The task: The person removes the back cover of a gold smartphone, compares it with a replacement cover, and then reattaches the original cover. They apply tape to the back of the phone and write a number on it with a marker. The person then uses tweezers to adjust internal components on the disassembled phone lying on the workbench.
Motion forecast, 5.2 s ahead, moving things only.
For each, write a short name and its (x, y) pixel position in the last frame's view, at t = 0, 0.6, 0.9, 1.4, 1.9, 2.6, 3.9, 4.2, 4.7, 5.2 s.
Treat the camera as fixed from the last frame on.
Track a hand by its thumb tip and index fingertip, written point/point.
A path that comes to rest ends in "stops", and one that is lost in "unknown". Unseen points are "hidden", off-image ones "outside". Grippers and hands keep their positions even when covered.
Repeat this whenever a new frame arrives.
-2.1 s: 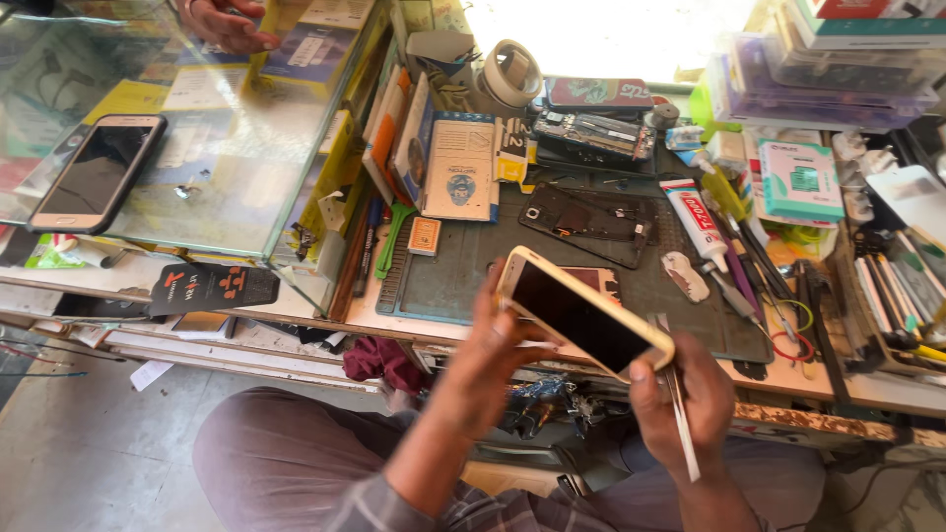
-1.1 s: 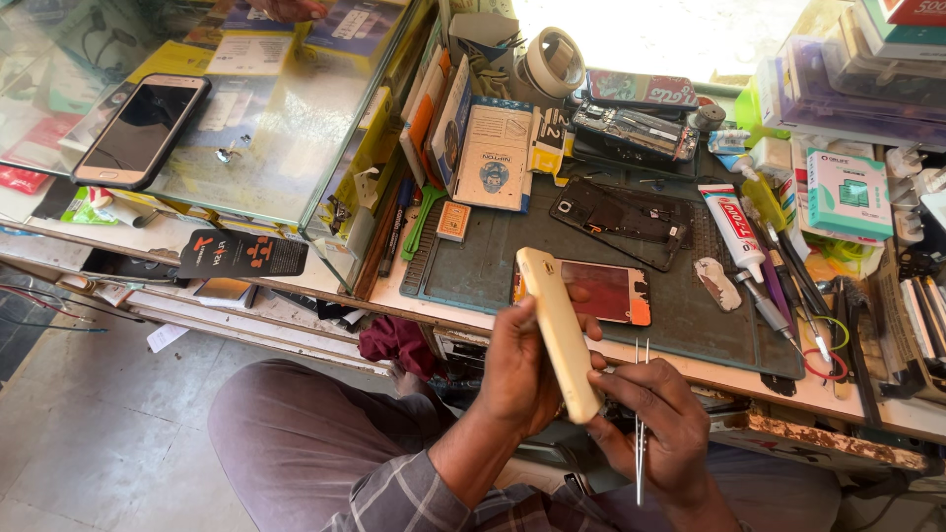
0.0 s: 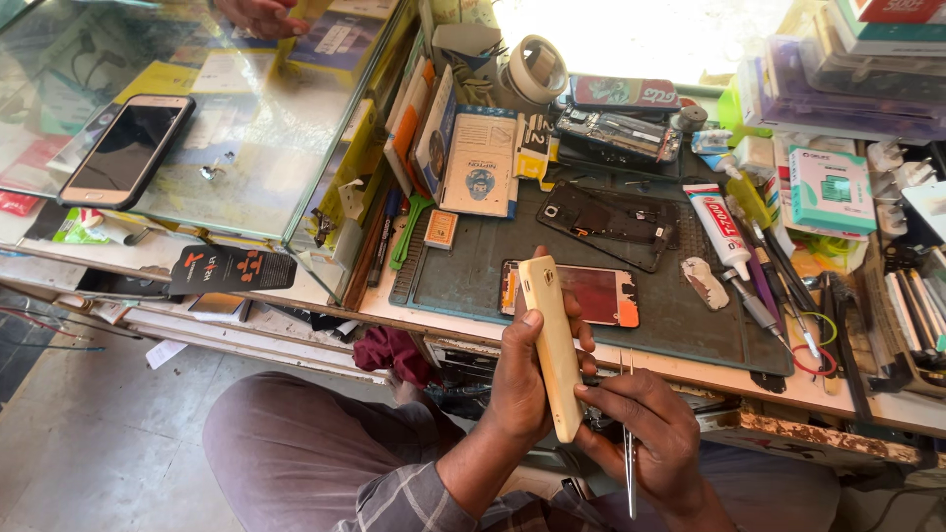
gold Samsung phone with handwriting on back: (548, 349) (550, 335) (554, 328) (564, 326) (559, 336) (542, 340) (600, 391) (592, 430) (582, 462) (545, 381)
cream phone case: (551, 349) (553, 335) (554, 328) (564, 326) (559, 336) (545, 340) (615, 378) (603, 424) (597, 430) (591, 437)
metal tweezers: (628, 436) (632, 454) (652, 451) (685, 447) (652, 463) (635, 470) (728, 448) (705, 452) (695, 454) (746, 439)
left hand: (534, 311)/(541, 257) (585, 321)/(503, 247) (533, 304)/(498, 254) (515, 305)/(504, 256) (581, 328)/(490, 246) (575, 328)/(496, 246) (636, 436)/(603, 309) (598, 478)/(609, 321) (589, 506)/(643, 365) (554, 405)/(580, 341)
right hand: (570, 424)/(583, 385) (566, 423)/(588, 407) (590, 405)/(583, 406) (624, 393)/(596, 398) (599, 420)/(595, 422) (573, 428)/(578, 415) (653, 405)/(634, 376) (636, 425)/(612, 392) (623, 446)/(605, 420) (651, 398)/(636, 375)

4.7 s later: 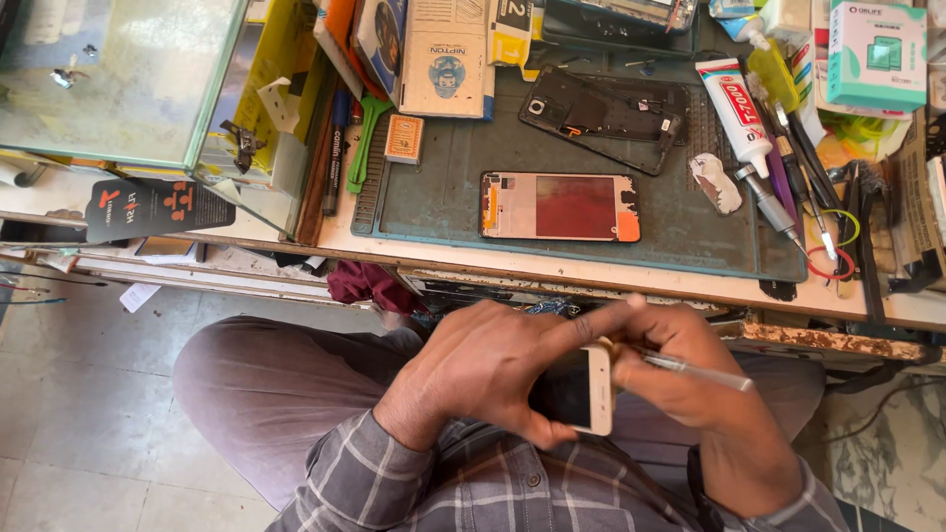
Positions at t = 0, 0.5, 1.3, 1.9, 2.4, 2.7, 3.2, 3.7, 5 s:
gold Samsung phone with handwriting on back: (566, 389) (520, 314) (442, 299) (444, 272) (463, 286) (462, 284) (463, 283) (463, 283) (482, 285)
cream phone case: (582, 357) (576, 363) (572, 381) (539, 439) (554, 422) (558, 405) (562, 405) (559, 411) (596, 447)
metal tweezers: (687, 369) (749, 358) (779, 401) (752, 459) (738, 438) (746, 431) (739, 424) (746, 430) (818, 415)
left hand: (573, 438)/(636, 287) (528, 346)/(563, 261) (372, 269)/(462, 209) (378, 207)/(492, 174) (451, 199)/(554, 222) (451, 197)/(553, 221) (449, 197)/(555, 220) (451, 197)/(554, 218) (467, 200)/(568, 205)
right hand: (611, 365)/(592, 339) (644, 319)/(627, 293) (673, 361)/(667, 334) (646, 473)/(640, 438) (641, 440)/(640, 419) (655, 429)/(651, 405) (654, 424)/(654, 400) (655, 430)/(654, 405) (741, 440)/(712, 432)

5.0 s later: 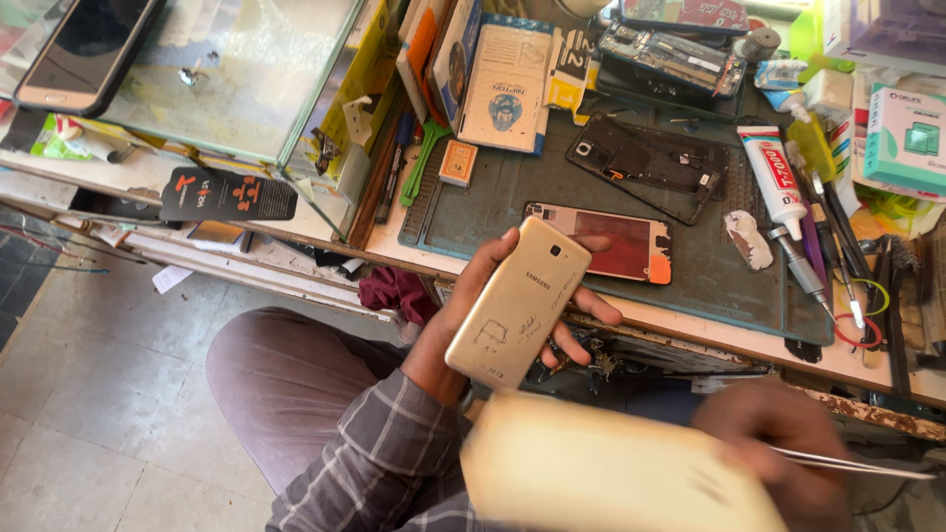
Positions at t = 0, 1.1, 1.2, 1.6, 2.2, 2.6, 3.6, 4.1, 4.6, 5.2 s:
gold Samsung phone with handwriting on back: (519, 304) hidden hidden (549, 455) (566, 438) (577, 426) (561, 355) (588, 294) (569, 213) outside
cream phone case: (613, 473) (594, 417) (587, 409) (583, 398) (576, 411) (593, 433) (570, 353) (592, 290) (565, 209) (274, 5)
metal tweezers: (835, 463) (763, 395) (757, 394) (730, 408) (700, 414) (688, 420) (765, 418) (664, 405) (719, 376) (714, 377)
left hand: (516, 225)/(605, 240) (594, 370)/(645, 360) (596, 374)/(648, 387) (585, 357)/(646, 397) (597, 389)/(625, 365) (608, 367)/(621, 319) (581, 289)/(592, 247) (541, 239)/(529, 217) (528, 217)/(498, 152) outside
right hand: (759, 478)/(729, 471) (682, 345)/(663, 352) (673, 343)/(654, 357) (662, 342)/(668, 346) (641, 366)/(632, 313) (629, 380)/(628, 331) (710, 388)/(674, 335) (614, 350)/(633, 319) (670, 346)/(659, 312) (667, 343)/(651, 321)

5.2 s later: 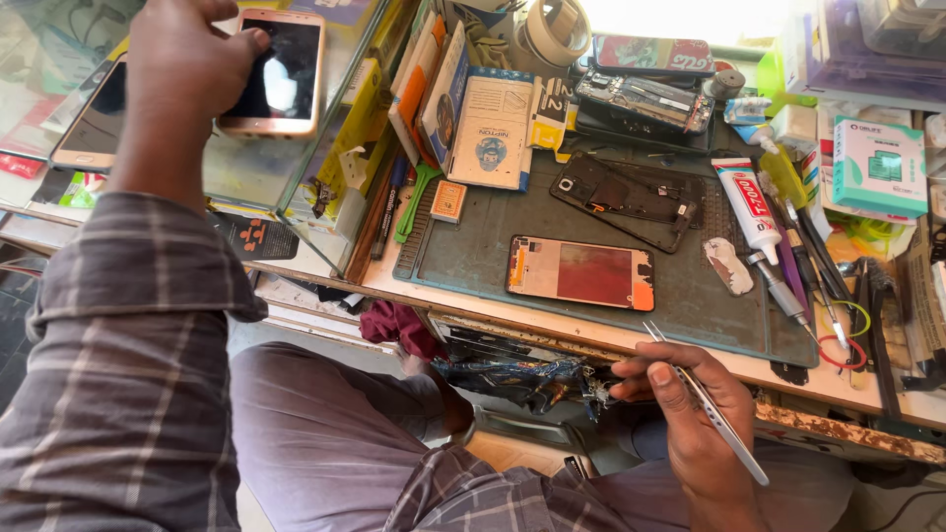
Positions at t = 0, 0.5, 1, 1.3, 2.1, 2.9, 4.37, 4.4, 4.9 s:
gold Samsung phone with handwriting on back: (273, 74) (276, 44) stops
cream phone case: (273, 77) (278, 51) stops
metal tweezers: (707, 403) (703, 400) (693, 398) (670, 397) (676, 405) (681, 442) (728, 422) (728, 422) (689, 411)
smaller gold Samsung phone: (98, 118) (133, 114) (96, 151) (543, 320) (592, 366) (573, 435) (453, 308) stops
black-rimmed clear phone case: (98, 121) (138, 115) (101, 154) (544, 320) (597, 361) hidden (573, 387) stops
left hand: (271, 35)/(238, 9) (178, 76)/(133, 38) (138, 135)/(140, 103) (556, 372)/(520, 271) (614, 389)/(578, 315) (576, 479)/(640, 336) (389, 270)/(475, 215) (388, 270)/(474, 215) (387, 283)/(471, 218)
right hand: (658, 370)/(642, 349) (656, 367)/(640, 349) (658, 361)/(633, 346) (624, 376)/(616, 332) (620, 377)/(621, 355) (626, 426)/(600, 398) (666, 386)/(653, 352) (666, 386)/(653, 352) (624, 387)/(626, 350)

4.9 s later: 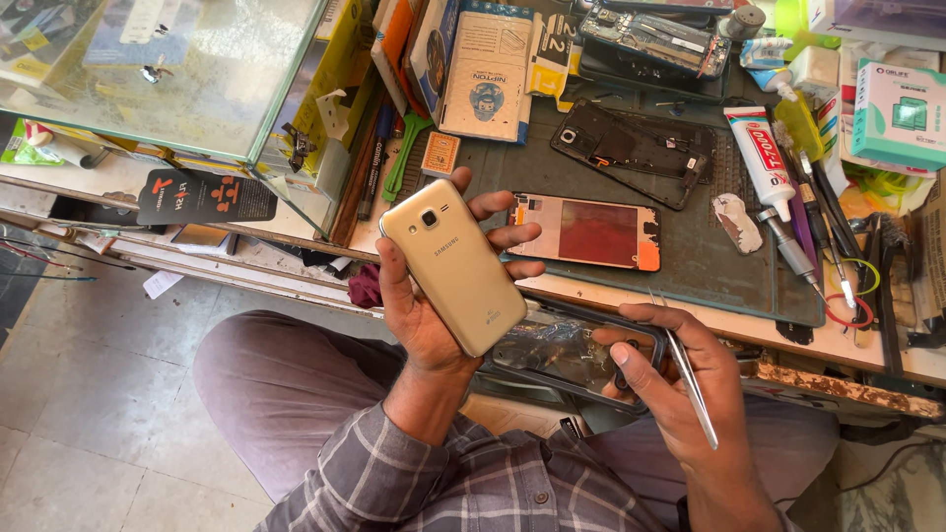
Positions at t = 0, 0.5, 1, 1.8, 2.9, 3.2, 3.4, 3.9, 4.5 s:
metal tweezers: (686, 372) (694, 373) (716, 377) (695, 382) (707, 402) (721, 365) (637, 385) (683, 387) (641, 390)
smaller gold Samsung phone: (454, 267) (459, 270) (551, 307) (602, 375) (605, 410) (597, 315) (607, 292) (595, 286) (574, 302)
black-rimmed clear phone case: (573, 355) (578, 356) (606, 377) (619, 377) (611, 406) (604, 315) (607, 292) (599, 284) (574, 302)
left hand: (375, 241)/(464, 172) (381, 242)/(469, 177) (514, 273)/(590, 235) (600, 426)/(630, 378) (584, 458)/(593, 441) (616, 354)/(593, 291) (623, 282)/(580, 233) (541, 234)/(555, 243) (608, 325)/(531, 233)
right hand: (621, 350)/(623, 313) (638, 352)/(633, 312) (662, 407)/(668, 351) (624, 375)/(641, 323) (670, 407)/(637, 382) (664, 344)/(668, 300) (587, 355)/(596, 316) (620, 346)/(607, 310) (597, 354)/(612, 315)

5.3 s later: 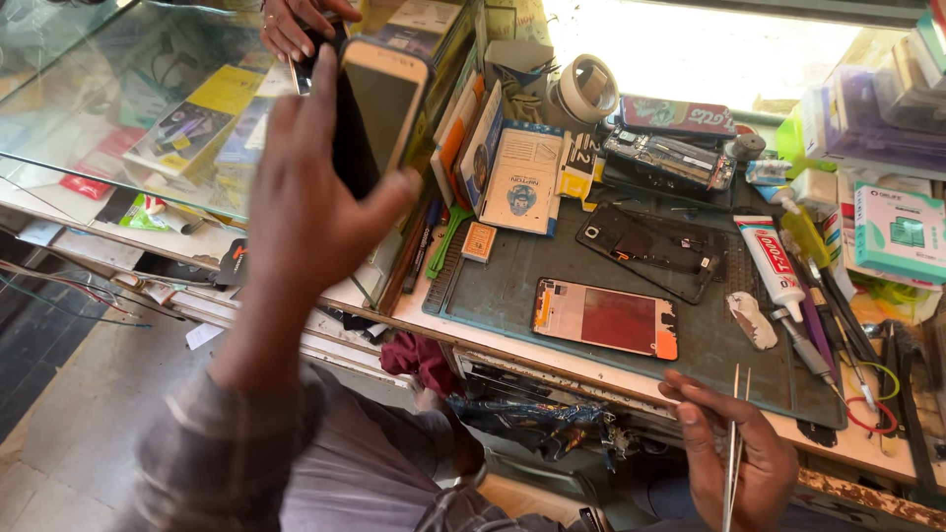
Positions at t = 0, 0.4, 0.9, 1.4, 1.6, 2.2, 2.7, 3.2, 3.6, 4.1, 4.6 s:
metal tweezers: (735, 451) (752, 445) (782, 450) (764, 390) (769, 373) (752, 344) (754, 346) (753, 366) (748, 355) (739, 348) (743, 348)
smaller gold Samsung phone: (372, 121) (346, 60) (354, 59) (335, 59) (367, 82) (367, 82) hidden hidden hidden hidden hidden
black-rimmed clear phone case: (372, 121) (348, 62) (355, 61) (339, 62) (370, 85) (370, 85) hidden hidden hidden hidden hidden
phone display panel with red and orange back: (605, 318) (605, 318) (605, 318) (605, 318) (605, 318) (624, 314) (621, 321) (619, 330) stops
left hand: (401, 177)/(315, 48) (358, 112)/(316, 10) (361, 97)/(332, 58) (352, 96)/(312, 30) (487, 225)/(486, 170) (602, 354)/(588, 276) (594, 352)/(592, 285) (595, 368)/(599, 291) stops
right hand: (685, 407)/(687, 392) (708, 399)/(708, 387) (797, 429)/(732, 373) (730, 359)/(743, 324) (735, 342)/(751, 317) (706, 323)/(710, 310) (714, 319)/(718, 314) (701, 344)/(703, 336) (697, 342)/(698, 331) (685, 341)/(690, 328) (687, 334)/(693, 326)

